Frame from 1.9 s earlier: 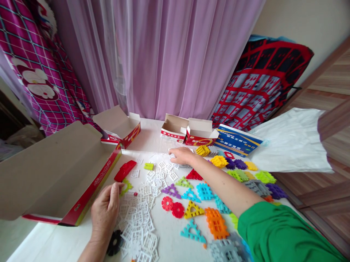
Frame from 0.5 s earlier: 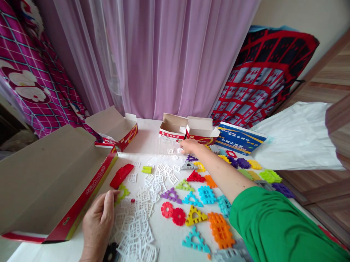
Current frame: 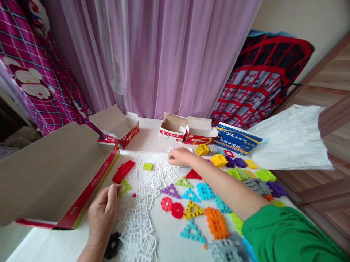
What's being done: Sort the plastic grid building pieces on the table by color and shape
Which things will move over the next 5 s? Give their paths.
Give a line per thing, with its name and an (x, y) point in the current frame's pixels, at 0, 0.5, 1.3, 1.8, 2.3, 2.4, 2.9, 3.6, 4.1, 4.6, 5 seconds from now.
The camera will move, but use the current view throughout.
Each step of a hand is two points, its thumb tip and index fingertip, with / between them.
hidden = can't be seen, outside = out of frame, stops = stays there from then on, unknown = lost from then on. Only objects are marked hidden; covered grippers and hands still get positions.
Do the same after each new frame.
small white grid piece: (170, 159) (171, 153) (177, 150) (179, 149) (179, 149) hidden hidden hidden hidden hidden hidden
small white grid piece: hidden hidden hidden hidden hidden hidden hidden (171, 161) (185, 145) (180, 149) (180, 150)
right hand: (170, 162)/(171, 161) (170, 158)/(170, 155) (176, 153)/(176, 150) (180, 150)/(180, 147) (181, 153)/(179, 153) (178, 162)/(176, 161) (177, 155)/(175, 153) (172, 164)/(171, 160) (186, 148)/(186, 146) (182, 150)/(180, 147) (187, 147)/(191, 145)

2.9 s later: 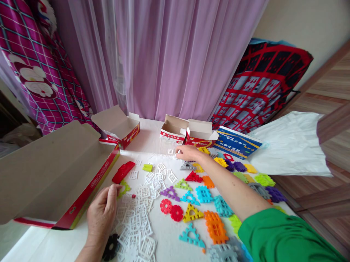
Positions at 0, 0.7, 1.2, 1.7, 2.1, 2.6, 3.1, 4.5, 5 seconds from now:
small white grid piece: hidden (171, 162) (185, 147) (180, 151) (180, 151) (180, 151) (180, 151) hidden hidden
right hand: (177, 157)/(175, 154) (172, 166)/(171, 161) (186, 150)/(186, 148) (182, 152)/(181, 148) (188, 149)/(191, 147) (184, 153)/(188, 149) (186, 149)/(185, 151) (164, 162)/(158, 159) (167, 163)/(159, 158)

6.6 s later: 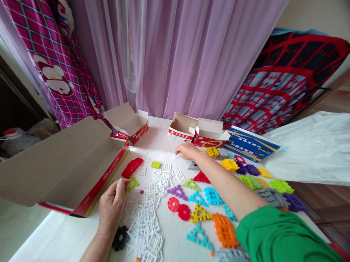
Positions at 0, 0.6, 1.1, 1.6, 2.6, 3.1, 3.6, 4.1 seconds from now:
small white grid piece: hidden (172, 166) (181, 149) (181, 148) hidden hidden hidden hidden
small white grid piece: hidden hidden hidden hidden hidden (161, 156) (167, 151) (189, 146)
right hand: (179, 154)/(175, 155) (173, 171)/(172, 165) (180, 153)/(181, 148) (180, 153)/(178, 148) (156, 156)/(149, 155) (160, 157)/(164, 156) (166, 156)/(163, 151) (191, 149)/(189, 144)

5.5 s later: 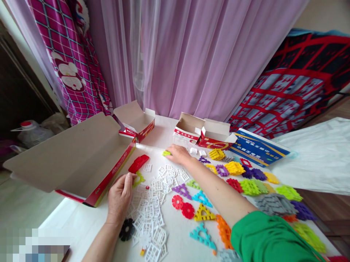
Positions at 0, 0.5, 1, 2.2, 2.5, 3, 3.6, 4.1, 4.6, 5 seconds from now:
small white grid piece: (148, 167) (148, 167) (156, 165) (186, 148) (194, 149) stops
small white grid piece: hidden hidden hidden hidden hidden hidden (171, 171) (180, 161) (182, 161) (203, 151)
right hand: (166, 156)/(166, 153) (152, 163)/(152, 160) (159, 162)/(165, 163) (186, 151)/(185, 147) (198, 151)/(196, 147) (198, 150)/(195, 146) (171, 176)/(169, 171) (185, 162)/(176, 160) (181, 165)/(180, 160) (206, 153)/(203, 149)

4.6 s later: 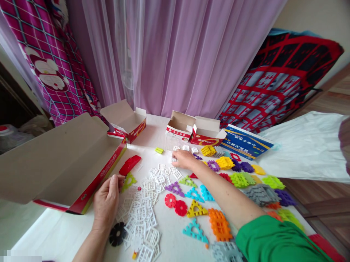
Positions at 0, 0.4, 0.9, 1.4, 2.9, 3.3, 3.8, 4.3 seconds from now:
small white grid piece: (174, 159) (195, 148) (195, 149) (195, 149) hidden hidden hidden hidden
small white grid piece: hidden hidden hidden (165, 171) (189, 143) (186, 147) stops
right hand: (173, 163)/(173, 158) (198, 150)/(195, 146) (197, 151)/(193, 145) (166, 175)/(162, 171) (189, 147)/(188, 143) (187, 148)/(186, 145) (163, 167)/(158, 166) (155, 162)/(158, 164)

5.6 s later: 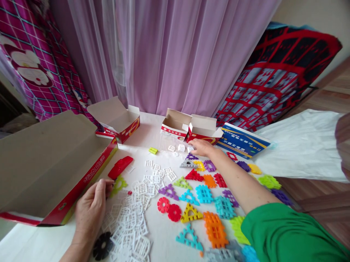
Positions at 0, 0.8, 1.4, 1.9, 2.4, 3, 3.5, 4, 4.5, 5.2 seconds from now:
small white grid piece: hidden hidden hidden hidden hidden (162, 171) (163, 164) (163, 164) (188, 146) (181, 148)
right hand: (192, 152)/(188, 146) (189, 152)/(185, 145) (191, 153)/(187, 147) (188, 153)/(184, 147) (188, 153)/(184, 145) (162, 176)/(158, 171) (166, 167)/(161, 164) (161, 166)/(167, 163) (189, 148)/(187, 144) (183, 149)/(180, 149)

